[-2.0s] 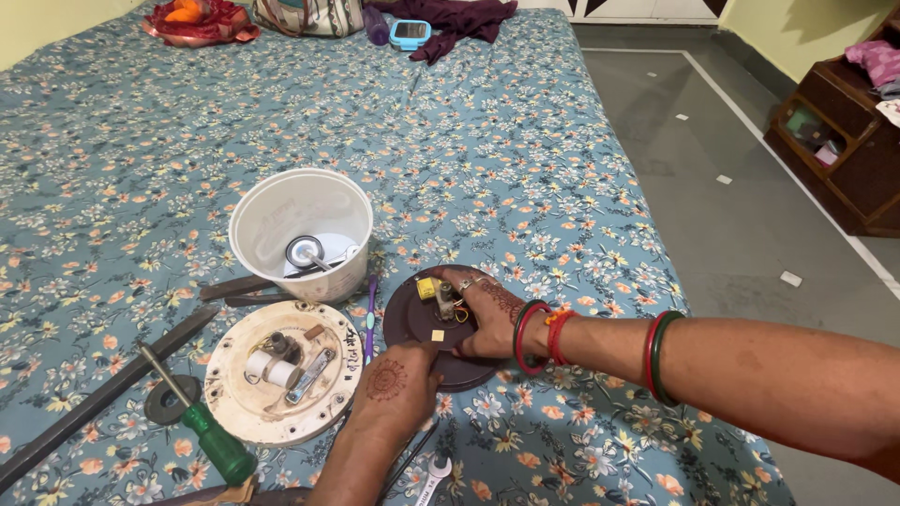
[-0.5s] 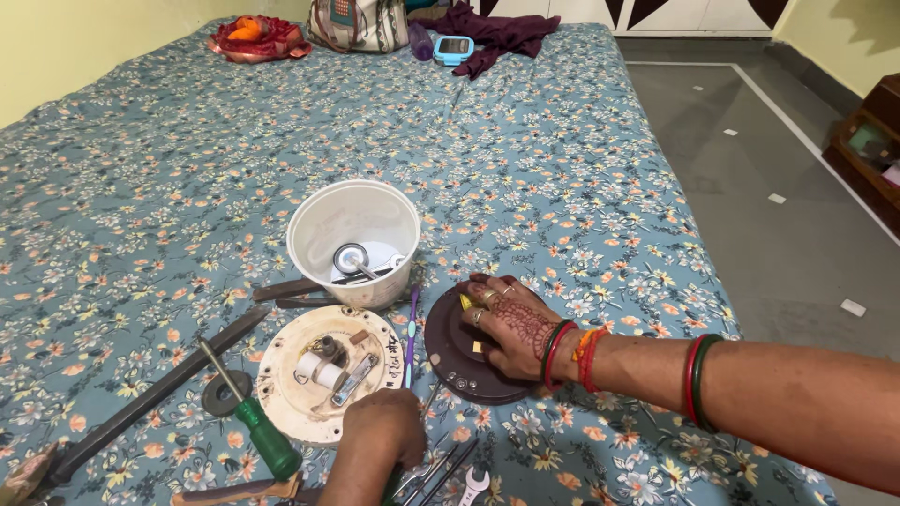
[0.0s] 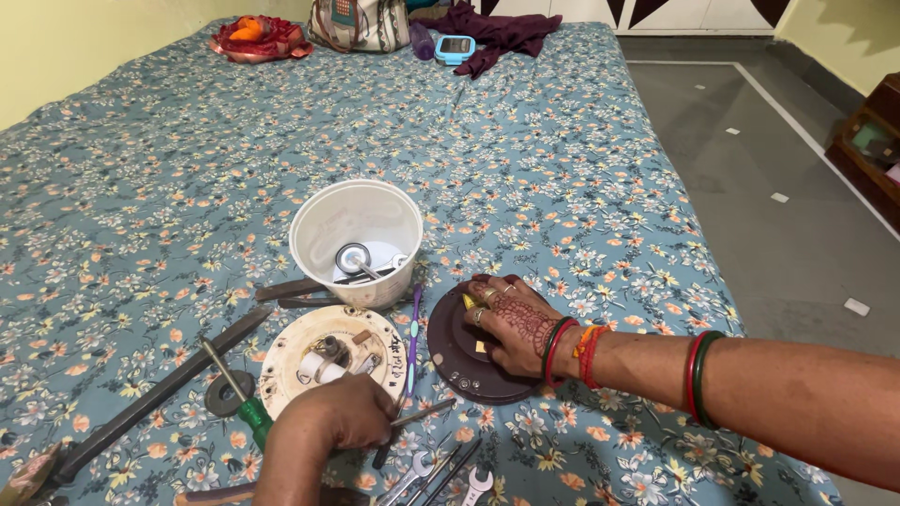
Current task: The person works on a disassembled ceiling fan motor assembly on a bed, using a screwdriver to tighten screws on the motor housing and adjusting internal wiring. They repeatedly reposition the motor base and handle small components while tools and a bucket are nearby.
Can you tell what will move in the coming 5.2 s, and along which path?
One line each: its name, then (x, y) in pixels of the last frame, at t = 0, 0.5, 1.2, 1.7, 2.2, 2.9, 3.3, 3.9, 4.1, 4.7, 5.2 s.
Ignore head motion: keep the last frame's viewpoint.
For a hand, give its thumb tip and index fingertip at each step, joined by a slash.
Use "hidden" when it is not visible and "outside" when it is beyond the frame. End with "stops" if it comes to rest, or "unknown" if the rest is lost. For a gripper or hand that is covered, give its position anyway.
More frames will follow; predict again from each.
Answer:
dark green-handled screwdriver: (390, 424) (389, 398) (426, 326) (432, 323) (439, 324) (445, 328) (453, 326) (452, 327) (453, 324) (446, 325) (442, 321)
left hand: (376, 438)/(384, 435) (387, 405)/(389, 392) (431, 323)/(414, 301) (439, 316)/(420, 290) (449, 316)/(434, 304) (456, 325)/(435, 306) (459, 328)/(447, 287) (468, 318)/(447, 286) (460, 313)/(442, 283) (457, 300)/(438, 278) (446, 296)/(431, 263)
right hand: (492, 351)/(467, 320) (490, 345)/(463, 320) (448, 346)/(427, 340) (451, 345)/(439, 340) (460, 348)/(446, 342) (464, 353)/(455, 350) (460, 356)/(444, 346) (448, 360)/(435, 334) (462, 357)/(444, 335) (460, 358)/(440, 335) (459, 343)/(440, 331)

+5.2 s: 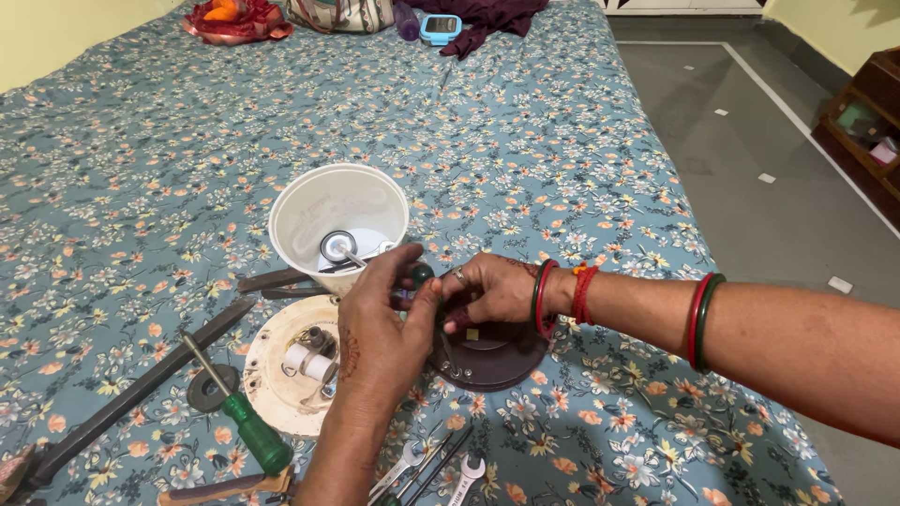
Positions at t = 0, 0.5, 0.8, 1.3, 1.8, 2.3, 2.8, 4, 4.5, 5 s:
dark green-handled screwdriver: (432, 308) (432, 306) (434, 312) (429, 312) (446, 312) (449, 318) (451, 322) (451, 315) stops
left hand: (435, 282)/(419, 248) (432, 283)/(410, 267) (441, 284)/(420, 265) (432, 290)/(415, 259) (442, 289)/(432, 260) (458, 299)/(443, 274) (456, 306)/(457, 276) (460, 288)/(440, 264) (444, 286)/(448, 253) (449, 289)/(444, 256)
right hand: (450, 330)/(431, 318) (446, 334)/(426, 317) (444, 342)/(425, 318) (439, 335)/(427, 329) (468, 341)/(458, 326) (462, 352)/(435, 332) (466, 353)/(441, 335) (468, 344)/(443, 319) (471, 333)/(448, 319) (472, 338)/(440, 311)

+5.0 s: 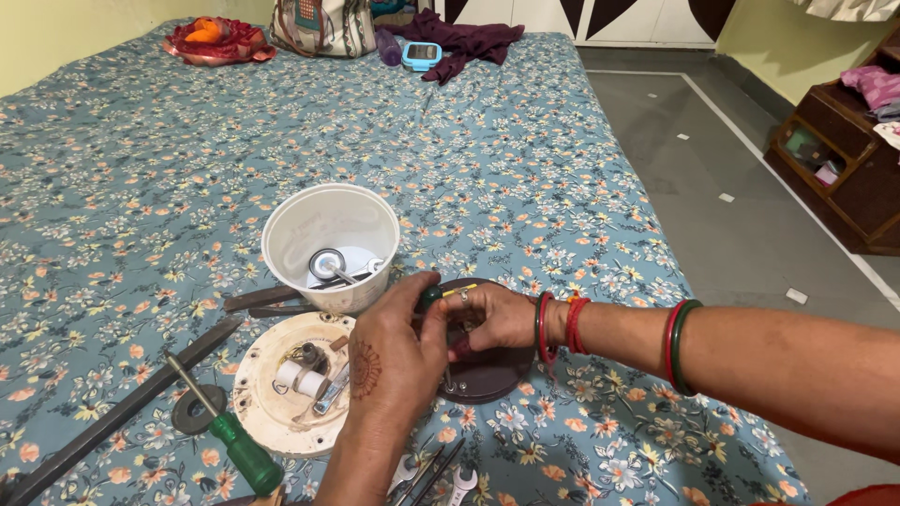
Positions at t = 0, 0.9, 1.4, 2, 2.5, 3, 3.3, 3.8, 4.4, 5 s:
dark green-handled screwdriver: (437, 327) (437, 327) (438, 329) (433, 330) (463, 334) (468, 334) (468, 335) (477, 338) (487, 338) (469, 332)
left hand: (437, 304)/(431, 273) (430, 303)/(427, 268) (443, 309)/(433, 279) (437, 303)/(414, 293) (445, 314)/(441, 287) (449, 321)/(448, 290) (450, 323)/(449, 291) (467, 327)/(465, 292) (490, 325)/(484, 289) (470, 314)/(458, 287)
right hand: (458, 353)/(426, 328) (450, 351)/(425, 337) (452, 358)/(425, 336) (446, 359)/(431, 343) (470, 326)/(428, 305) (499, 339)/(453, 319) (487, 332)/(474, 319) (478, 325)/(462, 300) (524, 267)/(503, 237) (512, 327)/(520, 341)

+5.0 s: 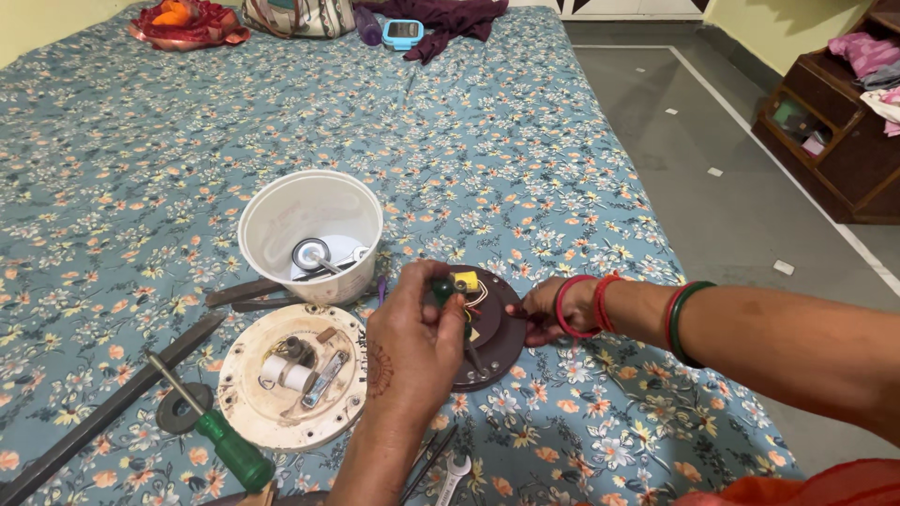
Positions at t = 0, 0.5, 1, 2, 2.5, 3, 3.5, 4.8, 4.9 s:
dark green-handled screwdriver: (457, 318) (448, 315) (436, 314) (396, 310) (397, 307) (400, 309) (409, 314) stops
left hand: (457, 299)/(445, 272) (461, 302)/(453, 270) (424, 301)/(444, 266) (401, 279)/(380, 258) (399, 282)/(383, 260) (401, 286)/(385, 259) (415, 293)/(400, 269) (408, 285)/(395, 260) (403, 284)/(395, 256)
right hand: (503, 309)/(512, 323) (505, 347)/(532, 361) (456, 314)/(414, 295) (435, 349)/(412, 333) (421, 333)/(415, 327) (420, 338)/(416, 331) (423, 345)/(401, 326) (432, 333)/(404, 317) (437, 321)/(407, 316)

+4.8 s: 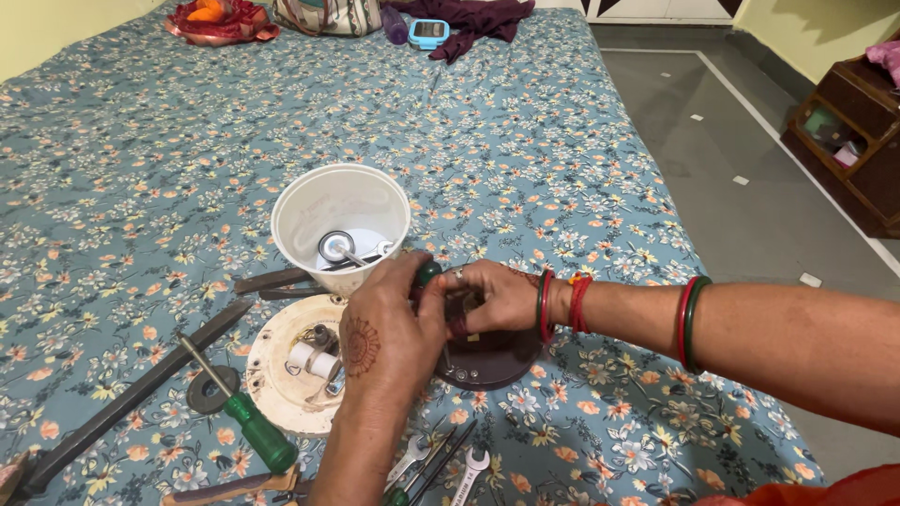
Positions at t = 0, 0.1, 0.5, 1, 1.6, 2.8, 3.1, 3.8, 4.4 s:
left hand: (434, 280)/(422, 255) (429, 278)/(422, 251) (448, 282)/(439, 254) (438, 287)/(440, 256) (453, 281)/(440, 253) (427, 274)/(419, 252) (439, 281)/(418, 258) (438, 279)/(419, 254) (436, 279)/(425, 254)

